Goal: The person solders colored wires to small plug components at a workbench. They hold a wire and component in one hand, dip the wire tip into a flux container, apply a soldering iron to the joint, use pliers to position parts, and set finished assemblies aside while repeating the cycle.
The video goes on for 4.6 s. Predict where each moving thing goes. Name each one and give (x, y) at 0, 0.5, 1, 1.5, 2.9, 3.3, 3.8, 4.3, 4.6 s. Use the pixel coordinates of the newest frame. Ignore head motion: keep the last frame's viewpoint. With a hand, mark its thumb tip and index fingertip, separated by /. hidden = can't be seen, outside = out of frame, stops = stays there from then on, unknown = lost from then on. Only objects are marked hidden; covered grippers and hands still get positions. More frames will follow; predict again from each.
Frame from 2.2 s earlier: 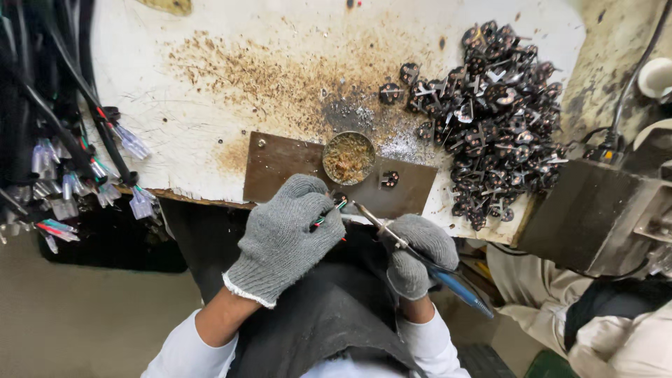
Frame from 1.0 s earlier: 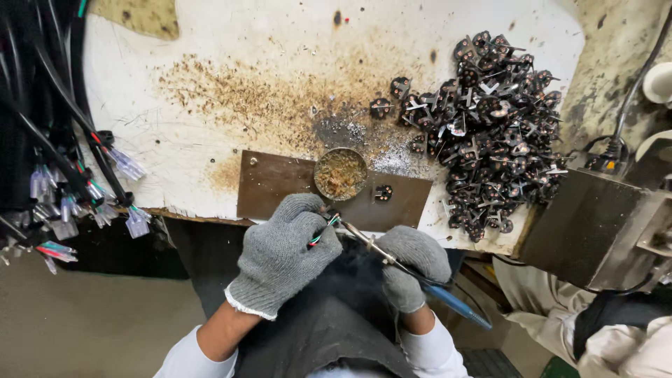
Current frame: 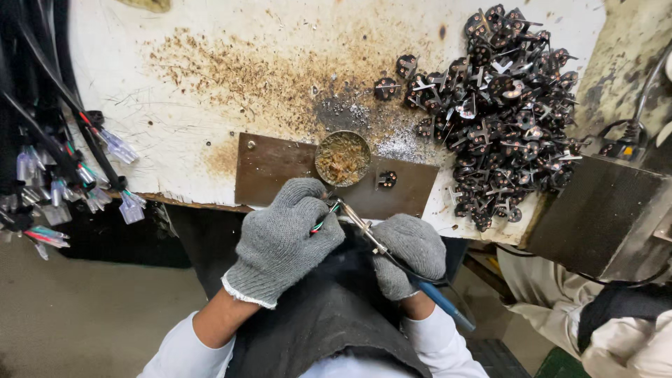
blue-handled soldering iron: (407, 271) (410, 265) (456, 238) (423, 233) (371, 257) (425, 252) (408, 245) (381, 221) (388, 242)
black cable with colored wires: (318, 226) (317, 225) (318, 224) (317, 226) (317, 228) (330, 233) (329, 240) (296, 191) (277, 221)
round black plug component: (331, 202) (330, 200) (335, 201) (332, 202) (334, 210) (337, 220) (344, 225) (320, 216) (304, 209)
left hand: (335, 219)/(323, 211) (333, 219)/(323, 210) (337, 215)/(324, 208) (330, 217)/(318, 215) (332, 235)/(325, 215) (334, 246)/(328, 234) (342, 241)/(336, 231) (325, 190)/(308, 193) (301, 210)/(294, 213)
right hand: (369, 256)/(371, 239) (369, 244)/(372, 231) (470, 222)/(479, 199) (419, 216)/(445, 196) (346, 243)/(354, 232) (377, 237)/(408, 206) (367, 226)/(402, 196) (362, 191)/(367, 182) (352, 218)/(373, 208)

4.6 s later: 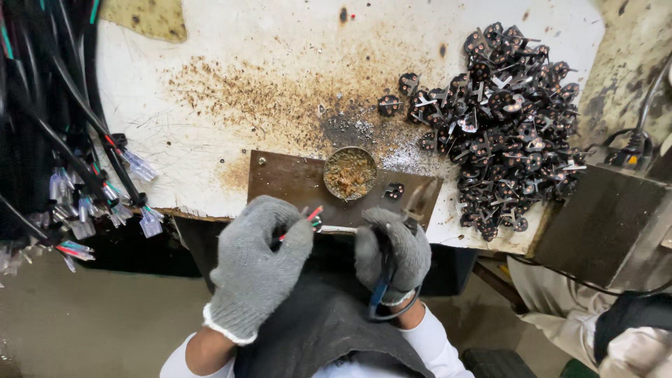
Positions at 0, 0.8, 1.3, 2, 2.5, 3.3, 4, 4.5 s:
blue-handled soldering iron: (395, 252) (370, 249) (374, 243) (433, 266) (398, 285) (433, 268) (408, 282) (411, 282)
black cable with colored wires: (288, 233) (328, 224) (324, 228) (335, 217) stops
round black plug component: (313, 222) (341, 217) (337, 215) (340, 212) (343, 217) (342, 215) (343, 213) hidden
left hand: (310, 222)/(303, 225) (331, 224)/(324, 215) (337, 226)/(326, 221) (341, 225)/(326, 222) (344, 223)/(328, 222) (345, 227)/(331, 221) (346, 225)/(332, 220) (344, 221)/(332, 219)
right hand: (359, 229)/(380, 219) (348, 225)/(354, 217) (351, 220)/(357, 216) (392, 253)/(390, 237) (363, 270)/(373, 247) (394, 254)/(397, 238) (379, 269)/(383, 246) (378, 261)/(380, 244)

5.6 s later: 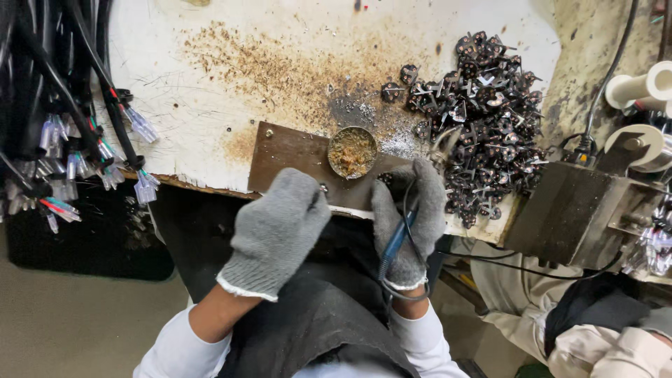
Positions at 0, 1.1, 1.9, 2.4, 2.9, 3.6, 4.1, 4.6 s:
blue-handled soldering iron: (411, 212) (458, 229) (422, 228) (421, 226) (415, 246) (383, 230) (374, 236) (370, 219)
black cable with colored wires: hidden (283, 206) (299, 202) (303, 196) (303, 195) (306, 206) (217, 264) outside
round black plug component: (322, 189) (305, 190) (313, 187) (314, 185) (314, 184) (316, 196) (246, 234) hidden
round black plug component: (385, 181) (346, 189) stops
round black plug component: hidden (463, 188) (404, 193) (412, 190) (409, 165) stops
left hand: (321, 195)/(310, 195) (306, 198)/(291, 196) (314, 197)/(304, 192) (314, 194)/(303, 192) (315, 194)/(304, 192) (314, 208)/(303, 207) (212, 259)/(218, 244) outside
right hand: (385, 186)/(423, 166) (446, 199)/(472, 193) (390, 194)/(417, 182) (401, 189)/(414, 190) (401, 204)/(414, 193) (369, 204)/(371, 193) (361, 211)/(367, 203) (373, 184)/(377, 170)

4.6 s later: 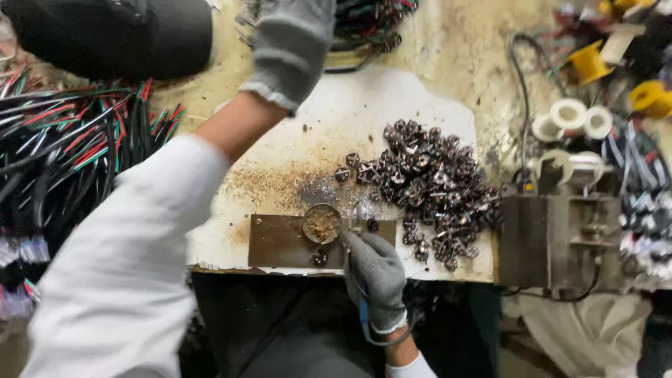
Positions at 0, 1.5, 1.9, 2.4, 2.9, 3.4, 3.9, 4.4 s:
blue-handled soldering iron: (357, 278) (440, 285) (411, 298) (417, 292) (392, 298) (393, 300) (392, 299) (373, 326)
black cable with colored wires: hidden (331, 317) (313, 306) (336, 295) (325, 308) (335, 292) (332, 291) (315, 284)
left hand: (303, 40)/(319, 12) (325, 337)/(318, 311) (315, 316)/(320, 315) (340, 297)/(341, 301) (344, 313)/(338, 290) (338, 309)/(334, 295) (336, 306)/(333, 292) (319, 278)/(315, 273)
right hand: (354, 248)/(353, 236) (393, 287)/(427, 258) (384, 292)/(409, 256) (384, 291)/(408, 259) (358, 306)/(377, 272) (359, 300)/(381, 270) (355, 303)/(377, 271) (347, 308)/(348, 293)

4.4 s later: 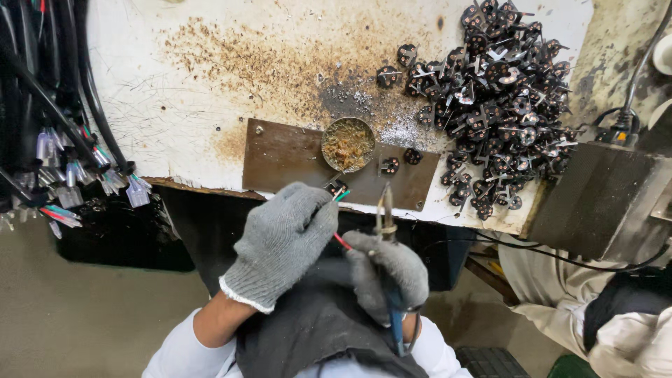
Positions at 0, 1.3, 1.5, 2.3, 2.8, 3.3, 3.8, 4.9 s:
blue-handled soldering iron: (391, 273) (421, 260) (423, 260) (423, 254) (426, 253) (427, 267) (411, 262) (485, 241)
black cable with colored wires: (330, 220) (334, 206) (338, 206) (340, 197) (343, 197) hidden hidden (339, 193)
left hand: (332, 210)/(326, 202) (338, 216)/(323, 207) (344, 218)/(326, 208) (347, 209)/(328, 202) (349, 213)/(328, 202) (350, 217)/(331, 203) (345, 216)/(330, 205) (344, 202)/(325, 199)
right hand: (359, 246)/(367, 234) (380, 252)/(392, 226) (387, 253)/(399, 227) (383, 241)/(387, 226) (382, 240)/(383, 225) (391, 261)/(385, 242) (372, 252)/(376, 230) (428, 188)/(428, 177)

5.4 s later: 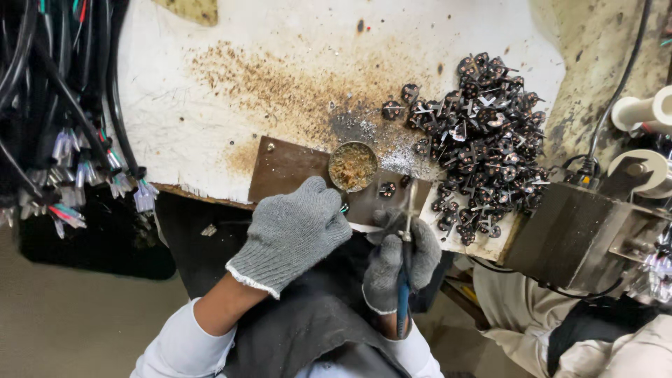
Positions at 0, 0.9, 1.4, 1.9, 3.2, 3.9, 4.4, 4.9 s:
blue-handled soldering iron: (405, 260) (411, 255) (392, 269) (406, 278) (396, 234) (359, 242) (354, 252) (361, 248)
black cable with colored wires: (341, 210) (328, 233) (349, 255) (355, 270) (330, 193) (331, 193) (318, 203) (318, 225)
round black plug component: (344, 207) (333, 221) (343, 234) hidden hidden hidden (332, 215) (333, 207)
left hand: (343, 221)/(327, 217) (330, 255)/(328, 232) (345, 260)/(345, 243) (349, 274)/(345, 262) (342, 196)/(327, 200) (337, 200)/(331, 193) (321, 211)/(317, 204) (336, 227)/(322, 217)
right hand: (394, 240)/(398, 222) (373, 235)/(376, 228) (361, 261)/(373, 243) (360, 272)/(386, 256) (367, 217)/(398, 212) (333, 223)/(345, 221) (328, 225)/(342, 222) (340, 221)/(348, 215)

